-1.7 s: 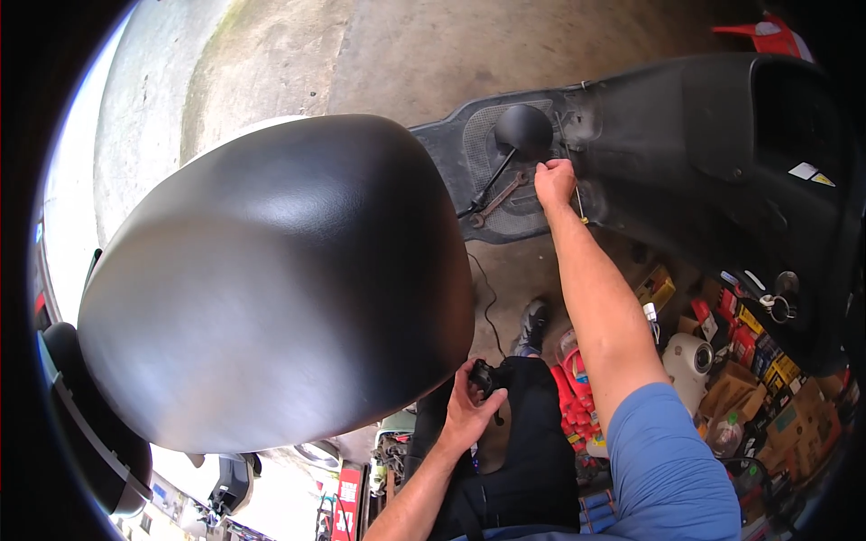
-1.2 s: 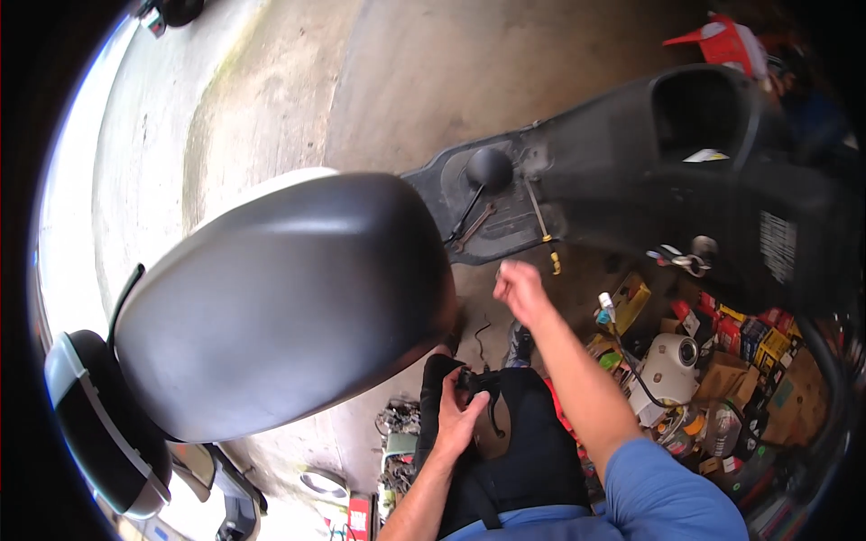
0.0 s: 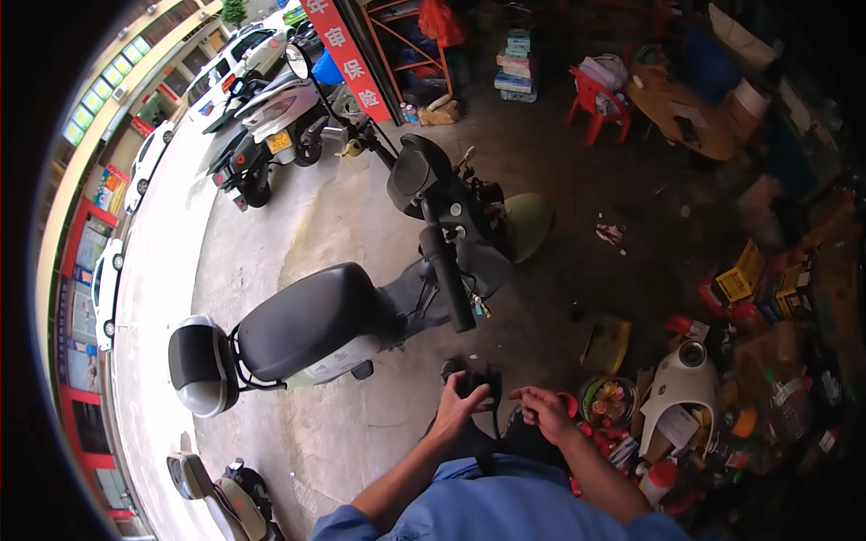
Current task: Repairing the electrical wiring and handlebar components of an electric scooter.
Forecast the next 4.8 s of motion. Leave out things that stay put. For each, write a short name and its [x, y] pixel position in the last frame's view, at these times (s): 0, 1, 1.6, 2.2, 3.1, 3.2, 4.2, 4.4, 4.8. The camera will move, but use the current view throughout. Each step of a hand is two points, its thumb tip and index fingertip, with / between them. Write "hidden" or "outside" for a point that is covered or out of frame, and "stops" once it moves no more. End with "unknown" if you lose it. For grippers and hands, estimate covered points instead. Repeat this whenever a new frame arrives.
black brake lever assembly: [480, 387] [496, 263] [476, 244] stops
small dark screw: hidden hidden hidden hidden hidden hidden [501, 234] [492, 228] [461, 220]
left hand: [486, 386]/[469, 372] [432, 278]/[414, 262] [471, 254]/[410, 242] [462, 248]/[413, 244] [452, 237]/[418, 239] [454, 238]/[418, 240] unknown
right hand: [523, 397]/[513, 397] [509, 277]/[510, 293] [487, 259]/[484, 270] [475, 265]/[475, 275] [507, 249]/[494, 252] [508, 243]/[494, 244] [504, 223]/[504, 230] [498, 219]/[499, 224] [471, 212]/[464, 215]

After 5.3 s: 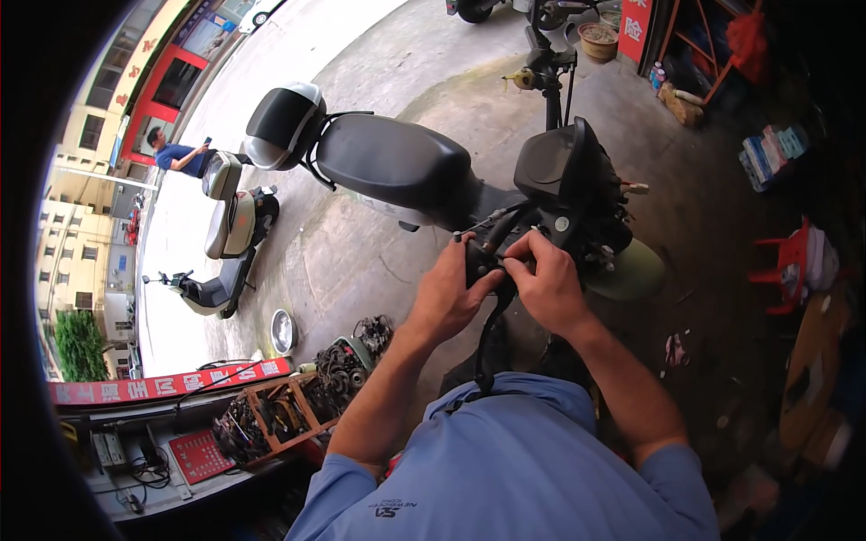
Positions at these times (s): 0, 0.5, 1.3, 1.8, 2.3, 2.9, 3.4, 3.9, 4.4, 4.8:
black brake lever assembly: [503, 293] [502, 295] [501, 296] [503, 292] [503, 289] [499, 289] [489, 300] [486, 289] [480, 290] [484, 296]
long screwdriver with black and yellow handle: [546, 272] [546, 272] [546, 272] [546, 272] [546, 272] hidden hidden hidden hidden [530, 335]
left hand: [496, 273]/[472, 236] [494, 277]/[471, 235] [495, 277]/[471, 234] [493, 270]/[470, 237] [491, 271]/[470, 238] [486, 273]/[467, 238] [478, 282]/[447, 248] [481, 286]/[441, 251] [474, 287]/[433, 249] [464, 283]/[451, 245]
right hand: [513, 261]/[515, 257] [507, 261]/[510, 255] [504, 263]/[510, 258] [510, 252]/[509, 254] [562, 305]/[559, 289] [559, 329]/[552, 331] [529, 296]/[526, 297] [526, 270]/[526, 268] [524, 276]/[526, 272] [536, 355]/[543, 344]

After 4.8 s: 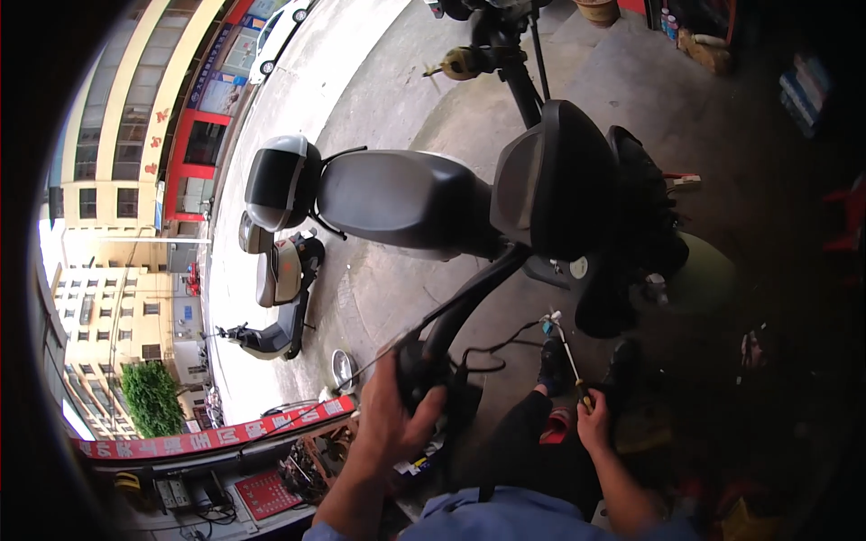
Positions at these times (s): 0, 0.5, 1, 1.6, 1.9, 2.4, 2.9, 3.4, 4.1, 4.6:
long screwdriver with black and yellow handle: [576, 379] [622, 469] [615, 481] [625, 459] [629, 459] [633, 462] [625, 468] [636, 443] [638, 435] [653, 422]
left hand: [430, 390]/[410, 338] [444, 378]/[417, 333] [446, 375]/[419, 334] [446, 377]/[419, 334] [447, 377]/[420, 332] [446, 381]/[419, 335] [447, 382]/[417, 333] [450, 382]/[417, 331] stops
right hand: [583, 403]/[592, 389] [649, 523]/[660, 501] [653, 525]/[661, 504] [676, 500]/[679, 477] [681, 500]/[686, 477] [691, 502]/[694, 478] [689, 508]/[683, 485] [707, 478]/[702, 457] [726, 464]/[706, 455] [729, 455]/[710, 445]

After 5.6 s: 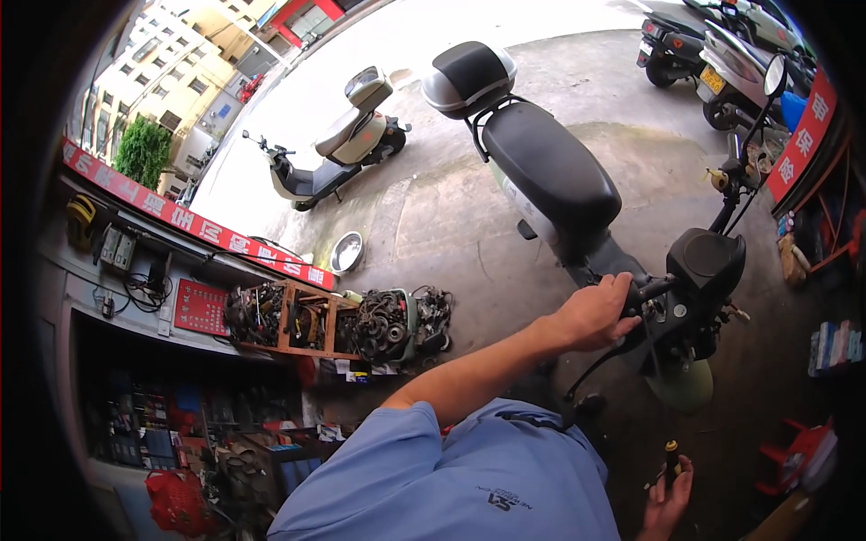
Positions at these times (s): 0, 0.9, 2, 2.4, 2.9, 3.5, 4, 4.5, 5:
right hand: [694, 471]/[687, 457] [692, 470]/[683, 459] [698, 469]/[689, 457] [689, 471]/[680, 461] [687, 473]/[677, 462] [685, 471]/[674, 460] [676, 473]/[672, 460] [686, 474]/[678, 462] [689, 472]/[679, 460]

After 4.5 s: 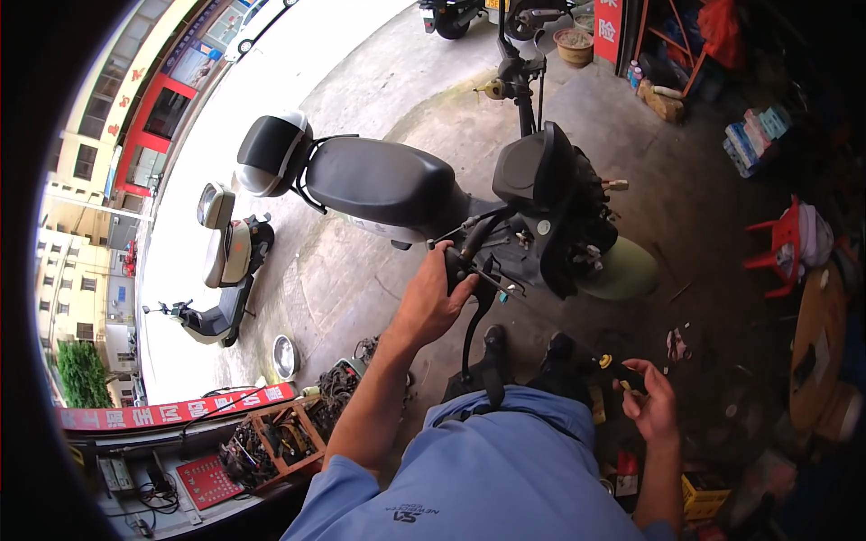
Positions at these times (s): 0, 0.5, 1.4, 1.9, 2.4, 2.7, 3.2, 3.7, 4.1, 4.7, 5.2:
long screwdriver with black and yellow handle: [583, 346] [585, 344] [584, 345] [584, 345] [584, 345] [585, 343] [589, 341] [587, 343] [588, 342] [611, 353] [570, 380]
left hand: [474, 278]/[448, 245] [473, 278]/[449, 246] [472, 278]/[452, 245] [473, 280]/[450, 247] [470, 278]/[451, 243] [470, 278]/[451, 243] [473, 278]/[452, 244] [472, 279]/[451, 245] [472, 281]/[451, 246] [447, 294]/[430, 253] [443, 303]/[446, 301]
right hand: [655, 367]/[639, 361] [654, 365]/[635, 360] [649, 365]/[634, 358] [652, 367]/[637, 359] [643, 372]/[632, 359] [642, 374]/[633, 358] [640, 374]/[639, 356] [632, 382]/[632, 356] [629, 381]/[630, 354] [641, 390]/[637, 365] [584, 418]/[588, 404]

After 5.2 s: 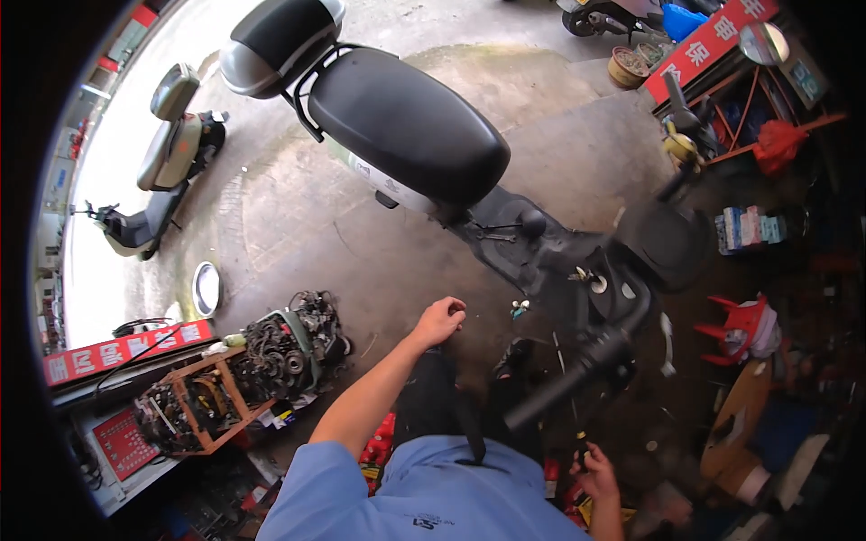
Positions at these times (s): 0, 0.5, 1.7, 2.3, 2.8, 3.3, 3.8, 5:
long screwdriver with black and yellow handle: [576, 421] [559, 450] [572, 447] [627, 447] [637, 452] [632, 447] [623, 438] [623, 421]
small dark screw: hidden hidden [491, 386] [534, 385] [582, 381] [577, 379] [592, 360] [574, 354]
left hand: [464, 314]/[464, 308] [515, 269]/[513, 266] [487, 378]/[490, 382] [581, 370]/[585, 372] [575, 370]/[582, 371] [573, 368]/[578, 372] [589, 361]/[595, 355] [605, 386]/[607, 379]
right hand: [588, 459]/[588, 444] [558, 474]/[559, 468] [572, 469]/[575, 462] [631, 482]/[637, 467] [646, 478]/[654, 463] [648, 473]/[649, 457] [640, 469]/[648, 448] [646, 453]/[646, 433]

